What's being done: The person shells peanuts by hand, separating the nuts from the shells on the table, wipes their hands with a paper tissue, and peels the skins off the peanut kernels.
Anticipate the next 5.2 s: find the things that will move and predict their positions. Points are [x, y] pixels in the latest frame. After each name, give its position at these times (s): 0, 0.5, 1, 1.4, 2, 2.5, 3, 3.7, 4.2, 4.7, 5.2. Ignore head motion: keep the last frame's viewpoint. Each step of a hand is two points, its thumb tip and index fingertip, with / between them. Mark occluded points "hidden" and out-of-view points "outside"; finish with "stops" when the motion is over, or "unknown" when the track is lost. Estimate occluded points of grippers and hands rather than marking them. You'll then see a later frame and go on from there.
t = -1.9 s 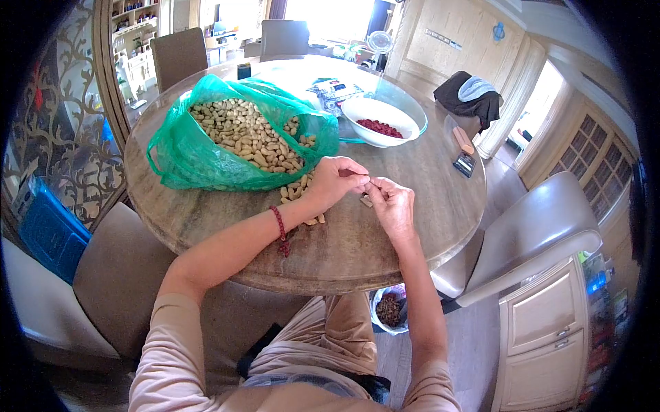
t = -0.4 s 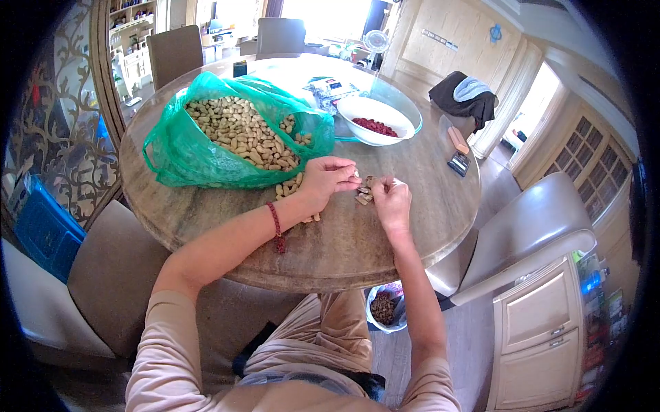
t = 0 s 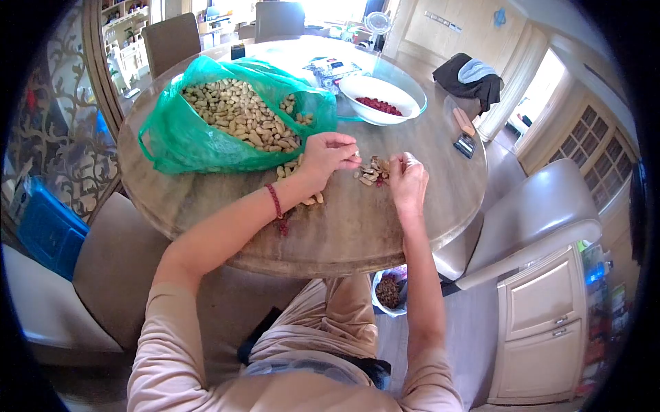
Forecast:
peanut in shell: [357, 156] [361, 163] [366, 165] hidden hidden hidden hidden hidden hidden hidden hidden
red peanut kernels: hidden hidden hidden [381, 188] [406, 93] hidden hidden hidden hidden hidden hidden
left hand: [355, 145]/[355, 143] [362, 155]/[362, 151] [366, 160]/[367, 157] [374, 177]/[378, 171] [361, 165]/[368, 150] [334, 130]/[340, 115] [336, 133]/[341, 121] [361, 170]/[364, 162] [364, 175]/[365, 164] [368, 184]/[375, 168] [368, 191]/[376, 177]
right hand: [395, 157]/[395, 161] [383, 184]/[386, 182] [416, 171]/[413, 176] [379, 170]/[373, 177] [419, 73]/[406, 77] [403, 116]/[395, 114] [321, 200]/[322, 190] [374, 171]/[376, 177] [379, 170]/[377, 171] [373, 178]/[374, 178] [373, 180]/[382, 191]

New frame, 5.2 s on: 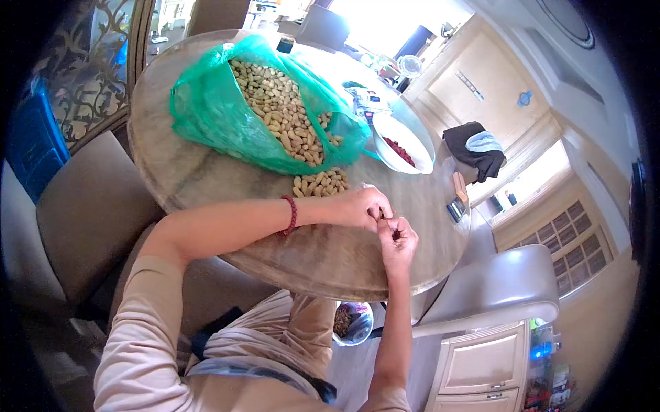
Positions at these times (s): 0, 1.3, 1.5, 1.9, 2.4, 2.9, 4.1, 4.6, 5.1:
peanut in shell: [383, 217] [380, 199] [383, 199] [387, 203] [386, 191] hidden hidden hidden hidden
peanut in shell: hidden hidden hidden hidden hidden hidden [375, 195] [387, 200] [387, 206]
left hand: [376, 229]/[387, 218] [380, 203]/[383, 198] [382, 201]/[384, 193] [382, 205]/[388, 198] [379, 192]/[383, 184] [374, 195]/[385, 183] [380, 183]/[384, 183] [384, 199]/[389, 198] [387, 203]/[388, 201]
right hand: [381, 220]/[386, 232] [386, 198]/[377, 202] [390, 199]/[380, 202] [387, 206]/[380, 200] [404, 211]/[398, 204] [410, 212]/[406, 214] [379, 208]/[385, 201] [387, 208]/[388, 205] [384, 209]/[386, 207]

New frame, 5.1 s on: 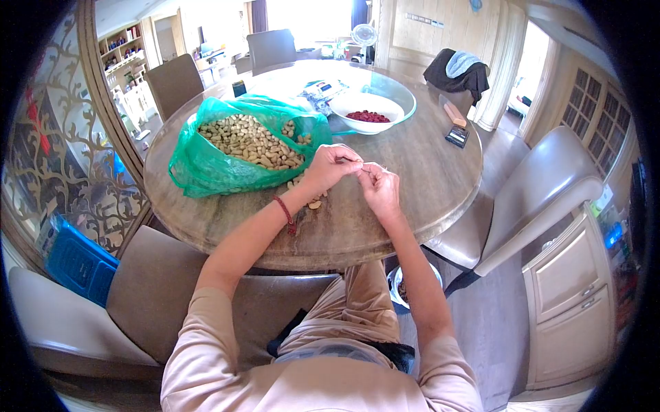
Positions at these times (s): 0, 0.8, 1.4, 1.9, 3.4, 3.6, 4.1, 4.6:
left hand: [359, 165]/[360, 163] [356, 159]/[357, 153] [359, 168]/[361, 163] [361, 170]/[362, 165] [362, 175]/[363, 169] [362, 176]/[364, 171] [363, 178]/[367, 168] [333, 161]/[334, 156]
right hand: [359, 170]/[361, 168] [361, 167]/[362, 169] [365, 167]/[365, 168] [369, 163]/[363, 168] [366, 171]/[363, 174] [366, 174]/[366, 176] [386, 164]/[385, 168] [397, 164]/[397, 169]

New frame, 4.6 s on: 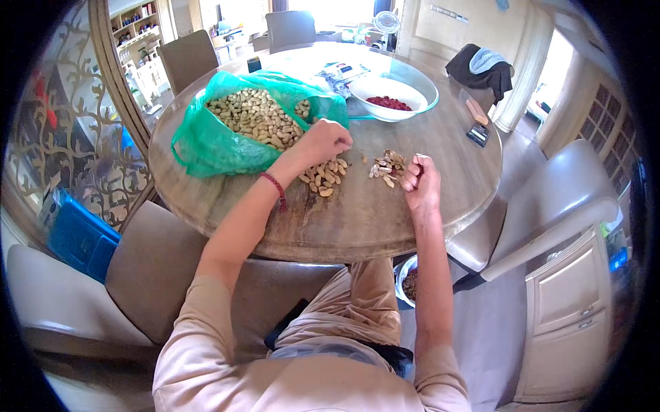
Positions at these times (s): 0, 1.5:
left hand: [349, 146]/[351, 142] [375, 161]/[385, 143]
right hand: [418, 156]/[418, 162] [381, 162]/[379, 169]

